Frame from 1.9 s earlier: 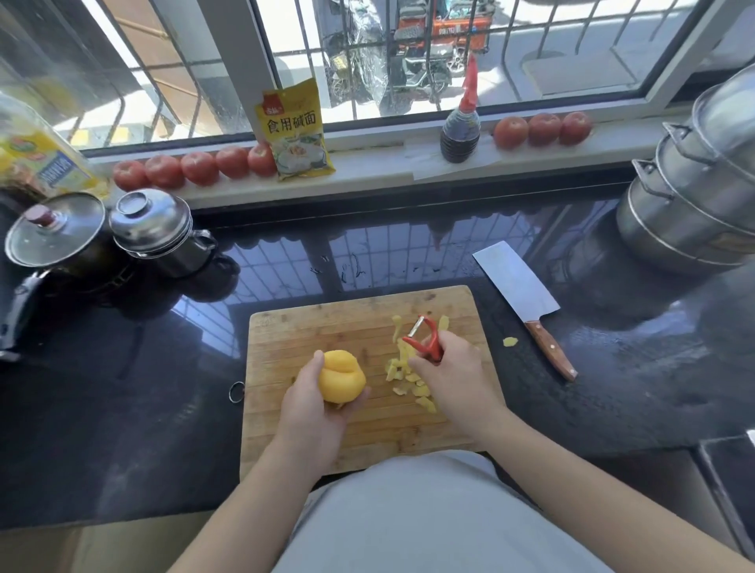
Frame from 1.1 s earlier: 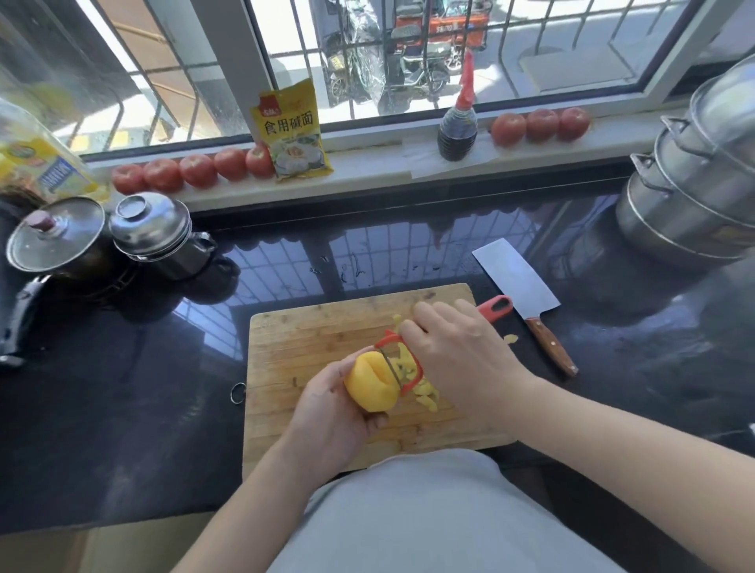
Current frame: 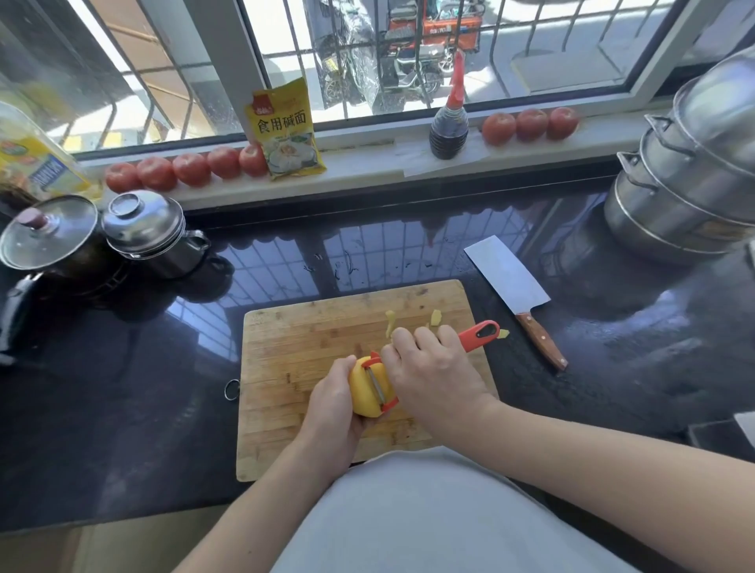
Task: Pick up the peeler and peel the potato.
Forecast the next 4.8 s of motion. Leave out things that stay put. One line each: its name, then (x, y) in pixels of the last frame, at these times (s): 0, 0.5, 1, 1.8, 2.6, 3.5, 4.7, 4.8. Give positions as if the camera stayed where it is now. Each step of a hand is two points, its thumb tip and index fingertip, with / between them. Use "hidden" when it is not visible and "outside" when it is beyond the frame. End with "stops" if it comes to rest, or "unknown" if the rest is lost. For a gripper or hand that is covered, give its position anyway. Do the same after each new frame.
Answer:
peeled yellow potato: (368, 388) (370, 394) (342, 378) (357, 378) (335, 385) (312, 396) (341, 394) (346, 397)
red vegetable peeler: (427, 358) (424, 360) (431, 338) (385, 370) (437, 333) (464, 312) (405, 260) (405, 260)
left hand: (355, 356)/(380, 365) (359, 368)/(377, 378) (324, 368)/(345, 358) (340, 358)/(361, 357) (320, 369)/(332, 374) (300, 382)/(318, 387) (331, 377)/(348, 383) (337, 379)/(355, 386)
right hand: (408, 346)/(409, 364) (404, 357)/(405, 374) (438, 341)/(440, 342) (371, 388)/(376, 380) (427, 339)/(429, 347) (465, 327)/(467, 331) (493, 307)/(477, 297) (515, 337)/(499, 326)

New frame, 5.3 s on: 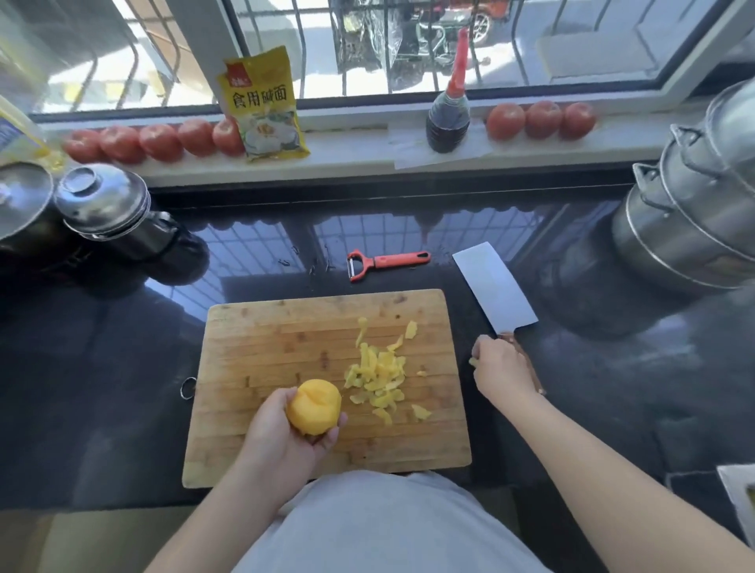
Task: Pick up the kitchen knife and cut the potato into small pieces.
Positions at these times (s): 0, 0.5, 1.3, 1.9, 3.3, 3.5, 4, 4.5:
peeled yellow potato: (314, 406) (323, 417) (275, 409) (268, 409) (266, 410) (265, 410) (274, 407) (278, 403)
cleaver with wooden handle: (501, 307) (504, 306) (346, 394) (309, 415) (304, 409) (301, 403) (272, 397) (263, 406)
left hand: (303, 392)/(323, 395) (307, 399)/(323, 406) (241, 402)/(246, 399) (261, 402)/(262, 389) (264, 397)/(264, 394) (263, 396)/(262, 394) (264, 401)/(260, 398) (264, 402)/(264, 396)
right hand: (486, 360)/(480, 354) (500, 355)/(514, 334) (332, 412)/(331, 430) (293, 437)/(299, 463) (290, 425)/(293, 451) (288, 419)/(288, 442) (262, 442)/(266, 452) (280, 475)/(270, 471)

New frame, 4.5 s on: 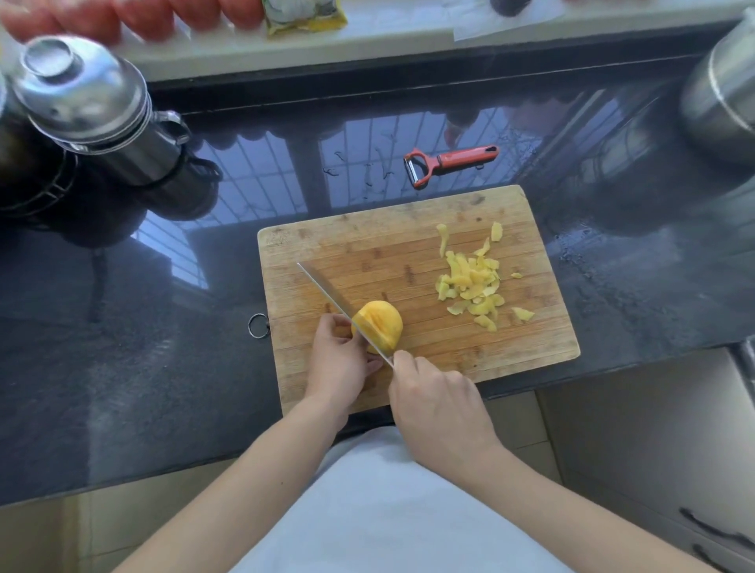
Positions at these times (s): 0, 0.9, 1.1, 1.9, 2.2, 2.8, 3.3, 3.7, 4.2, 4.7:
cleaver with wooden handle: (362, 330) (359, 327) (358, 325) (402, 321) (401, 325) (400, 304) (399, 296) (397, 295) (390, 290) (384, 285)
right hand: (413, 394)/(410, 389) (414, 374)/(400, 384) (410, 369)/(399, 380) (422, 350)/(433, 375) (423, 357)/(434, 381) (421, 315)/(437, 338) (419, 302)/(441, 320) (419, 307)/(446, 322) (413, 297)/(438, 313) (405, 294)/(429, 308)

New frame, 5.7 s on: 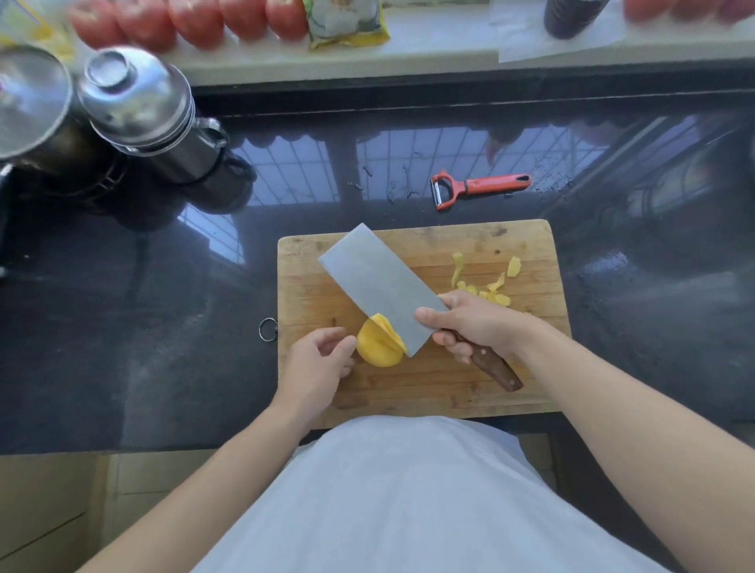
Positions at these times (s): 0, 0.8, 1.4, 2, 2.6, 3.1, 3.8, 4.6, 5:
peeled yellow potato: (379, 343) (379, 343) (382, 338) (390, 310) (370, 354) stops
cleaver with wooden handle: (403, 304) (593, 369) (530, 358) (539, 362) (450, 327) (405, 322) (406, 324) (400, 324) (400, 324)
thin wedge of potato: (388, 330) (475, 302) hidden hidden (496, 320) stops
left hand: (352, 338)/(349, 328) (476, 312)/(475, 291) (358, 379)/(375, 349) (396, 321)/(394, 296) (341, 345)/(344, 334) (350, 350)/(348, 339) (352, 349)/(350, 339) stops
right hand: (415, 312)/(417, 326) (594, 372)/(593, 388) (531, 363)/(518, 365) (538, 364)/(526, 364) (455, 344)/(454, 369) (409, 342)/(411, 368) (411, 341)/(410, 366) (402, 344)/(400, 367) (399, 343)/(400, 369)

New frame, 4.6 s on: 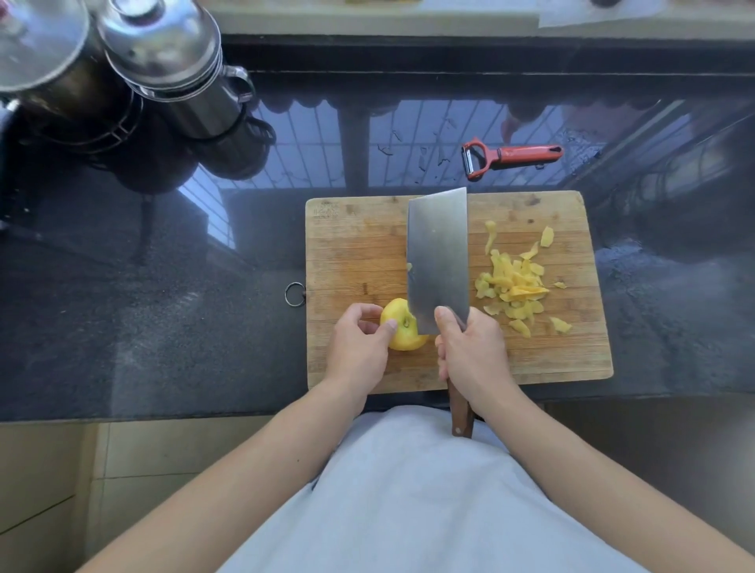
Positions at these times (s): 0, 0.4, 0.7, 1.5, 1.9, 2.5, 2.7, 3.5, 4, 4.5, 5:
peeled yellow potato: (403, 325) (404, 324) (403, 324) (407, 325) (408, 335) (429, 354) (428, 354) stops
cleaver with wooden handle: (442, 287) (442, 287) (443, 290) (470, 273) (490, 276) (501, 296) (485, 310) (470, 315) (468, 316) stops
left hand: (392, 313)/(387, 308) (392, 315)/(388, 309) (392, 316)/(390, 314) (395, 318)/(401, 281) (402, 352)/(371, 356) (437, 371)/(401, 323) (421, 377)/(413, 318) (428, 374)/(415, 329) stops
right hand: (444, 308)/(442, 332) (442, 307)/(441, 334) (443, 308)/(440, 327) (475, 292)/(475, 321) (492, 296)/(491, 322) (502, 314)/(496, 338) (490, 331)/(490, 360) (476, 339)/(478, 369) (469, 340)/(473, 372) (467, 339)/(468, 365) (462, 338)/(465, 362)

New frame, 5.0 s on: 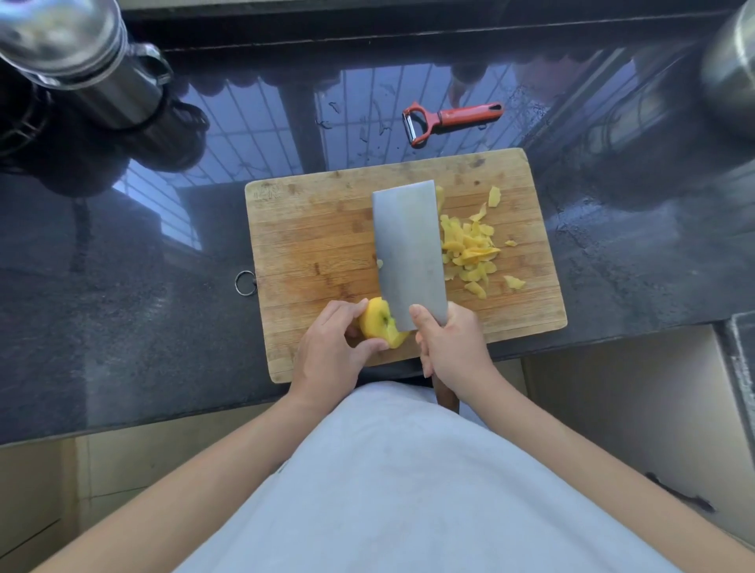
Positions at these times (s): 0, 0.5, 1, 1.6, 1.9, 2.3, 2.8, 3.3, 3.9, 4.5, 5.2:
peeled yellow potato: (382, 323) (383, 322) (383, 322) (391, 321) (391, 319) (374, 284) (380, 279) (371, 282) (370, 281) (364, 283) (364, 280)
cleaver with wooden handle: (415, 281) (414, 283) (418, 287) (476, 267) (465, 277) (467, 268) (444, 267) (410, 248) (405, 248) (404, 249) (413, 254)
left hand: (385, 343)/(369, 305) (383, 342)/(367, 307) (384, 342)/(364, 305) (369, 332)/(390, 323) (381, 331)/(388, 310) (376, 293)/(368, 283) (387, 281)/(373, 277) (371, 288)/(368, 284) (370, 286)/(369, 284) (368, 282)/(368, 285) (370, 277)/(371, 285)
right hand: (416, 305)/(421, 329) (414, 302)/(412, 316) (416, 299)/(407, 307) (473, 281)/(466, 289) (464, 294)/(458, 301) (465, 283)/(455, 289) (445, 283)/(438, 291) (422, 265)/(429, 290) (419, 264)/(428, 288) (409, 263)/(412, 283) (410, 269)/(403, 279)

